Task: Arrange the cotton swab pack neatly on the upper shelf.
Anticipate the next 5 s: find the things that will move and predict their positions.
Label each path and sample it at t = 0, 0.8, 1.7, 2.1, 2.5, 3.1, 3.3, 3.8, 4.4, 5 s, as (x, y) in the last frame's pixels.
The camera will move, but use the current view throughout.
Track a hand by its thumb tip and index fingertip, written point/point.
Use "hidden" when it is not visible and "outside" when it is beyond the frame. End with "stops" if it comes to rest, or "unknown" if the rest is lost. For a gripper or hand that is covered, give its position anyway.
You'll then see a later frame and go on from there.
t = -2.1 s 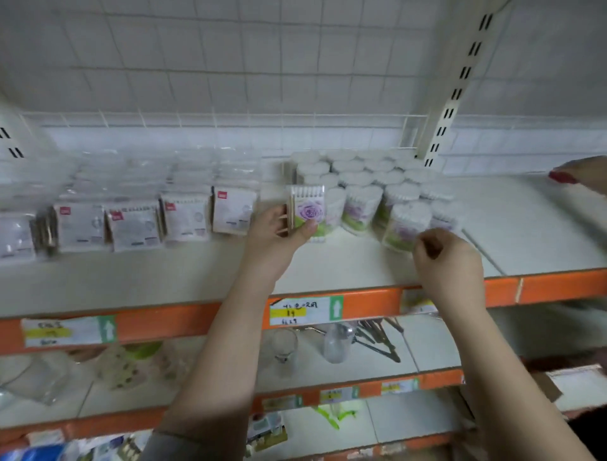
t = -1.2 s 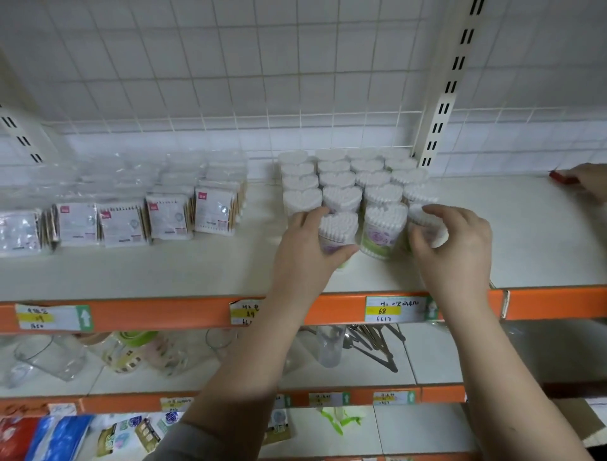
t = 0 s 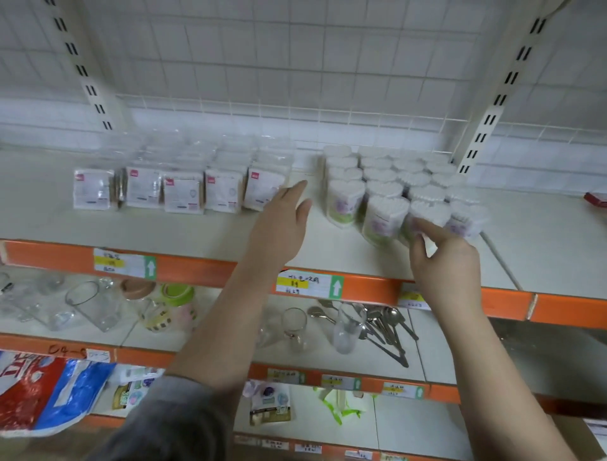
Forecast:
heart-shaped cotton swab tub: hidden hidden outside outside outside outside outside outside (54, 184) (139, 191)
left hand: (306, 197)/(302, 177) outside outside outside outside outside outside outside outside outside/(5, 146)
right hand: (417, 236)/(411, 218) (39, 283)/(65, 249) outside outside outside outside outside outside outside (66, 255)/(68, 253)

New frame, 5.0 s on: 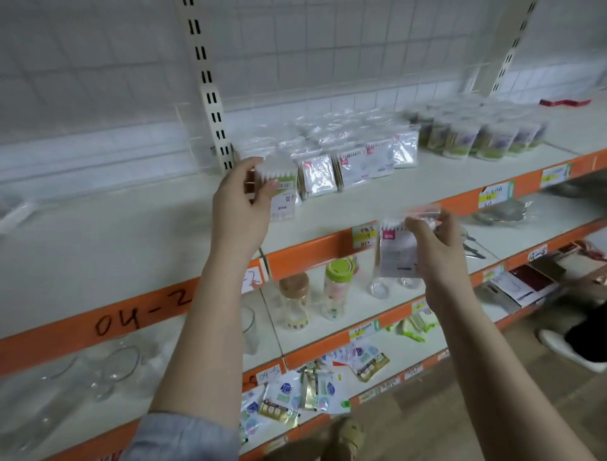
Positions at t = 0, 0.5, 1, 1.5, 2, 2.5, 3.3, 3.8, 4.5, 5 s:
heart-shaped cotton swab tub: (277, 191) (317, 138) (329, 128) (346, 137) (418, 130) (476, 141) (476, 153) (473, 152) (478, 146) (478, 146)
flat cotton swab bag with red logo: (404, 247) (414, 170) (418, 157) (417, 152) stops
left hand: (271, 177)/(263, 155) (320, 120)/(316, 103) (346, 111)/(338, 95) (371, 117)/(361, 102) (441, 115)/(442, 105) (493, 125)/(494, 117) (454, 136)/(460, 131) (452, 144)/(461, 140) (428, 156)/(437, 151) (305, 231)/(314, 224)
right hand: (408, 218)/(413, 213) (420, 148)/(425, 148) (417, 144)/(422, 136) (411, 152)/(418, 126) (468, 132)/(459, 128) (508, 143)/(492, 131) (501, 146)/(475, 127) (495, 143)/(470, 132) (489, 158)/(471, 140) (406, 224)/(392, 214)

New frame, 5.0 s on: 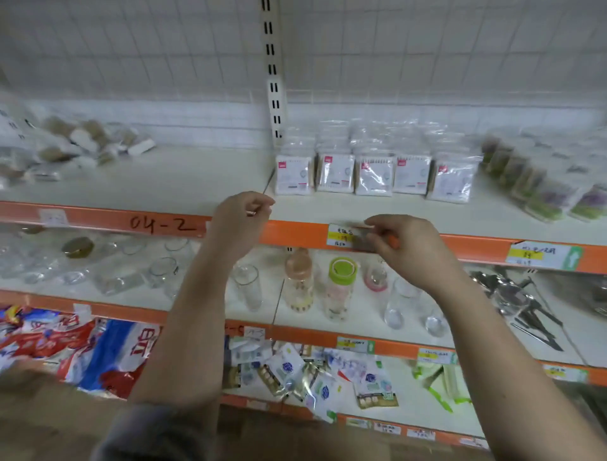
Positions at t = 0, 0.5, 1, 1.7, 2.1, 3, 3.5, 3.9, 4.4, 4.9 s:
heart-shaped cotton swab tub: hidden hidden (85, 133) (85, 133) (81, 129) (69, 119) (69, 115) (61, 114) (93, 146) (181, 194)
heart-shaped cotton swab tub: hidden hidden (60, 129) (60, 129) (60, 129) (57, 127) (60, 129) (60, 120) (105, 128) (197, 172)
left hand: (267, 205)/(277, 202) (119, 215)/(134, 212) (44, 158)/(56, 154) (20, 131)/(31, 128) (4, 115)/(16, 114) (26, 122)/(39, 119) (49, 129)/(51, 136) (40, 120)/(45, 131) (80, 119)/(86, 129) (170, 162)/(179, 167)
right hand: (368, 235)/(364, 223) (222, 237)/(218, 229) (139, 159)/(139, 153) (99, 137)/(111, 139) (76, 143)/(98, 130) (72, 135)/(94, 116) (86, 121)/(100, 122) (89, 118)/(103, 130) (130, 149)/(139, 155) (232, 192)/(228, 199)

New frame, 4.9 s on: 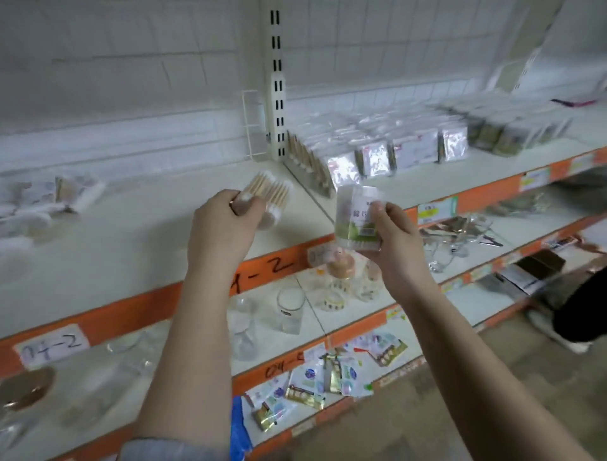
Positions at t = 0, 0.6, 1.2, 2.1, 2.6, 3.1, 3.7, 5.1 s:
heart-shaped cotton swab tub: (359, 218) (551, 192) (579, 123) outside outside outside outside outside
heart-shaped cotton swab tub: (265, 198) (427, 173) (478, 119) (565, 117) (563, 115) (564, 130) (573, 134) (565, 139)
left hand: (253, 193)/(252, 198) (434, 164)/(428, 168) (487, 110)/(480, 106) (586, 108)/(576, 112) (583, 106)/(576, 111) (584, 115)/(574, 125) outside/(591, 105) (597, 128)/(578, 115)
right hand: (370, 201)/(361, 211) (556, 184)/(553, 163) (556, 124)/(571, 115) (603, 117)/outside (584, 133)/(591, 115) (578, 144)/(585, 111) (586, 145)/(582, 131) (601, 119)/(592, 109)

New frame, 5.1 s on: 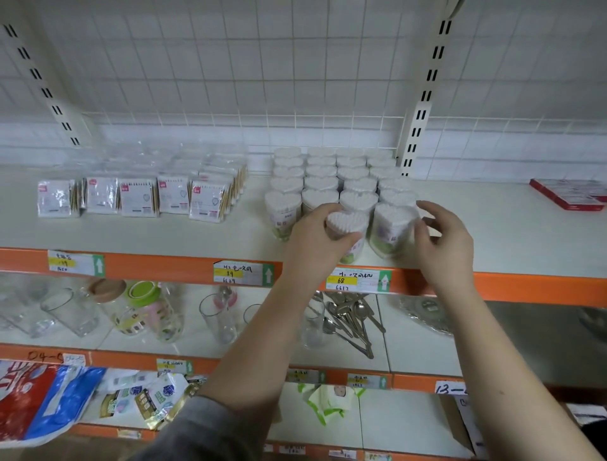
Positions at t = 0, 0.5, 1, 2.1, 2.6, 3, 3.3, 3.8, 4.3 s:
heart-shaped cotton swab tub: (346, 235) (348, 235) (359, 235) hidden hidden hidden hidden hidden hidden
left hand: (360, 232)/(346, 204) (365, 231)/(343, 208) (375, 236)/(350, 210) outside outside outside outside outside outside
right hand: (418, 222)/(416, 202) (393, 232)/(411, 205) (422, 258)/(428, 235) (103, 297)/(121, 261) outside outside outside outside outside

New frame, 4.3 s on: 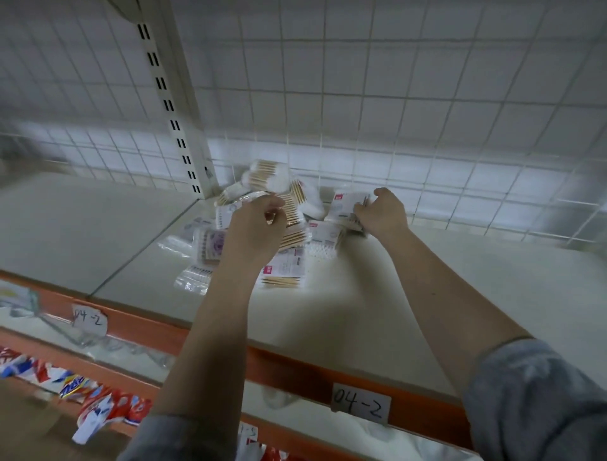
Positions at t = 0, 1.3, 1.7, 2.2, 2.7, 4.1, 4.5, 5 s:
flat cotton swab bag with red logo: (347, 208) (468, 234) (480, 249) (490, 273) (575, 352) outside outside outside
flat cotton swab bag with red logo: hidden (373, 217) (369, 216) (368, 215) (420, 249) outside outside outside
left hand: (277, 208)/(284, 197) (365, 207)/(349, 207) (378, 214)/(352, 206) (370, 217)/(363, 215) (423, 238)/(417, 240) outside outside outside
right hand: (361, 204)/(374, 193) (473, 239)/(476, 249) (484, 253)/(489, 253) (495, 279)/(497, 270) (591, 345)/(577, 340) outside outside outside

